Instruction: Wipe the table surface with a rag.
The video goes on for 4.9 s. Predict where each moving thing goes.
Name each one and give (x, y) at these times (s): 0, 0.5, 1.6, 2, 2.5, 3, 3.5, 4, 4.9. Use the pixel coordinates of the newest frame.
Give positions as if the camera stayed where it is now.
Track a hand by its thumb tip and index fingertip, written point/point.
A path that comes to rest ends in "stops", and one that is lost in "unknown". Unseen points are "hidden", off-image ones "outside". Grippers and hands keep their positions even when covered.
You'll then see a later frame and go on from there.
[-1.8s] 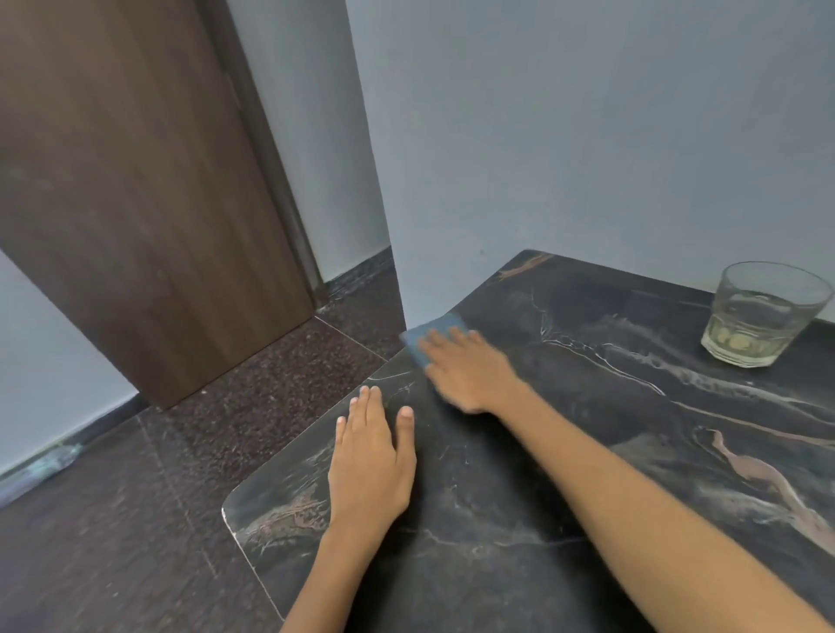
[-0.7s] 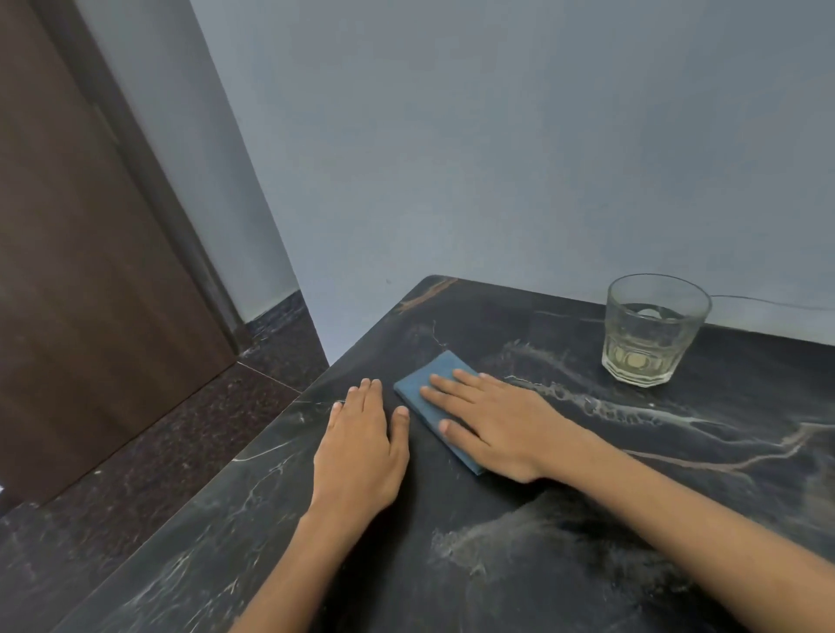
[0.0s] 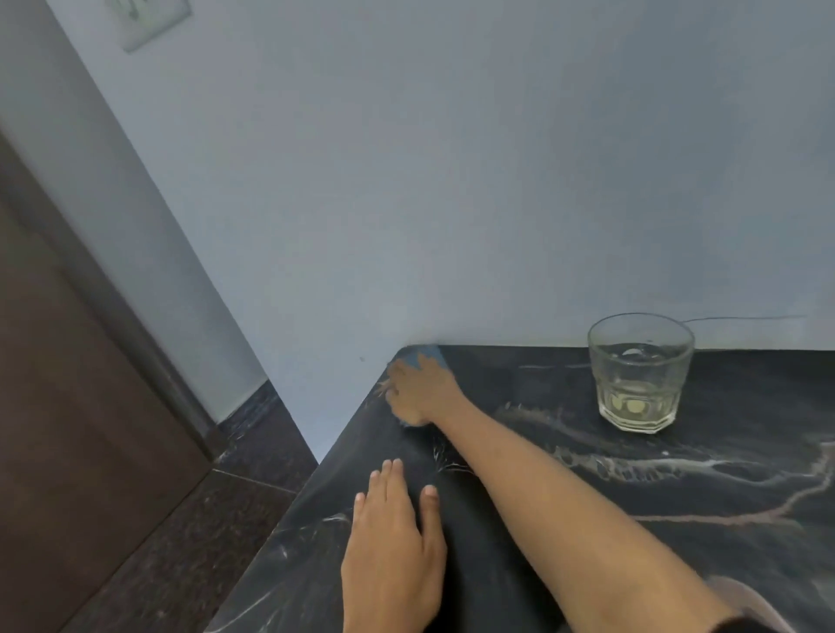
blue rag: (421, 362) (449, 443) (497, 617) (499, 580) (708, 547) (834, 517) (722, 390) (633, 471) (516, 406)
clear drinking glass: (639, 373) (639, 373) (639, 373) (639, 373) (639, 373) (639, 373) (632, 366) (532, 352) (506, 316)
left hand: (422, 473)/(390, 439) (456, 489)/(429, 455) (397, 564)/(362, 520) (420, 617)/(382, 556) (579, 578)/(514, 512) (659, 463)/(582, 412) (686, 382)/(603, 347) (588, 373)/(501, 326) (566, 343)/(479, 293)
right hand: (390, 388)/(393, 360) (434, 492)/(412, 453) outside/(449, 590) outside/(456, 547) (688, 580)/(652, 495) (821, 544)/(769, 463) (687, 406)/(680, 367) (626, 511)/(594, 451) (443, 397)/(446, 359)

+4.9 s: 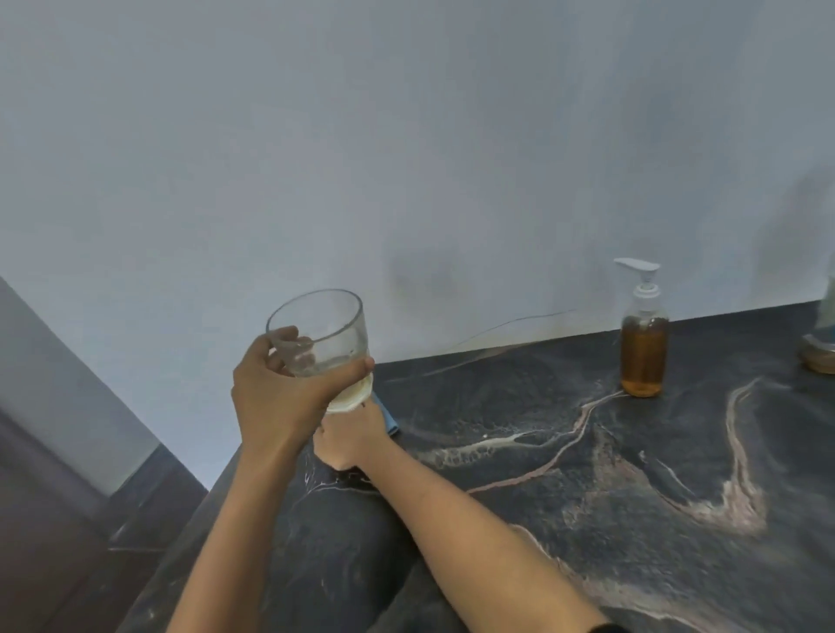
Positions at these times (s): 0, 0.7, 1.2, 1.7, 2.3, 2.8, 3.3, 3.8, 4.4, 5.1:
blue rag: (384, 418) (457, 549) (410, 583) (489, 488) (634, 469) outside (694, 360) (529, 374) (721, 516) outside
clear drinking glass: (324, 350) (314, 412) (366, 402) (419, 377) (433, 374) (446, 381) stops
amber pump bottle: (643, 341) (643, 341) (643, 341) (643, 341) (643, 341) (643, 341) (627, 331) (495, 282) (580, 339) (617, 334)
left hand: (372, 365)/(306, 331) (366, 429)/(294, 384) (413, 407)/(348, 386) (458, 379)/(399, 370) (475, 377)/(404, 365) (615, 386)/(495, 345) (662, 348)/(631, 343) (542, 285)/(511, 283) (626, 346)/(591, 344) (656, 337)/(615, 334)
right hand: (314, 423)/(317, 386) (428, 557)/(427, 483) (405, 611)/(379, 537) (487, 534)/(453, 470) (627, 503)/(585, 440) outside/(779, 517) (670, 379)/(652, 343) (484, 382)/(478, 350) (716, 577)/(652, 490) outside/(823, 502)

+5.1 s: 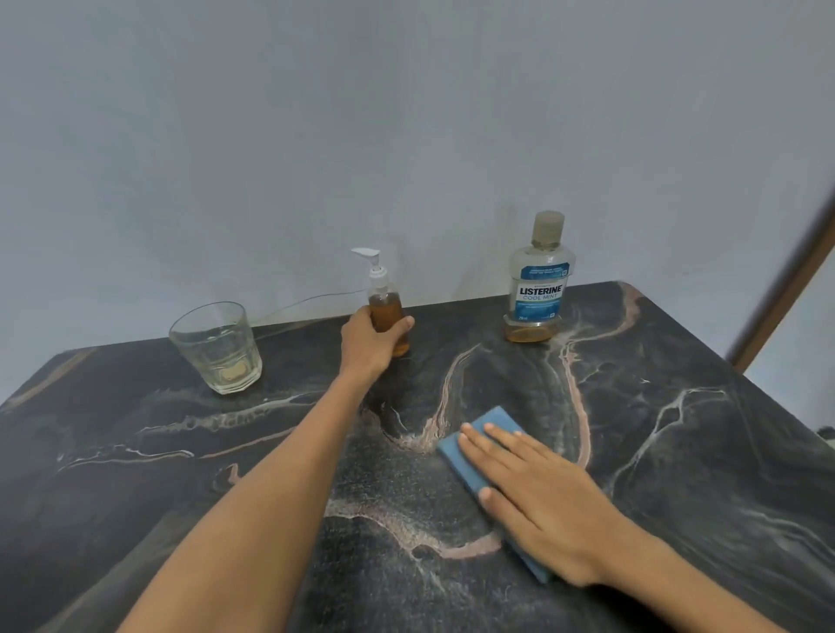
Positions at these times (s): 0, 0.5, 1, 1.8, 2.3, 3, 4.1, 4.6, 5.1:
blue rag: (485, 459) (635, 374) (619, 350) (585, 305) (659, 386) (646, 360) (295, 579) (255, 612) (165, 566)
Listerine mouthwash bottle: (539, 283) (539, 283) (552, 284) (495, 260) (504, 288) (511, 293) (509, 300) stops
left hand: (411, 314)/(389, 311) (418, 324)/(347, 302) (556, 313)/(533, 297) (498, 291)/(483, 272) (503, 314)/(493, 297) (504, 329)/(484, 302) (182, 611)/(194, 575) outside/(202, 602) (180, 614)/outside
right hand: (481, 485)/(458, 423) (619, 369)/(621, 338) (599, 345)/(606, 319) (581, 297)/(589, 289) (649, 383)/(636, 346) (630, 355)/(629, 329) outside/(206, 541) outside/(285, 558) outside/(118, 554)

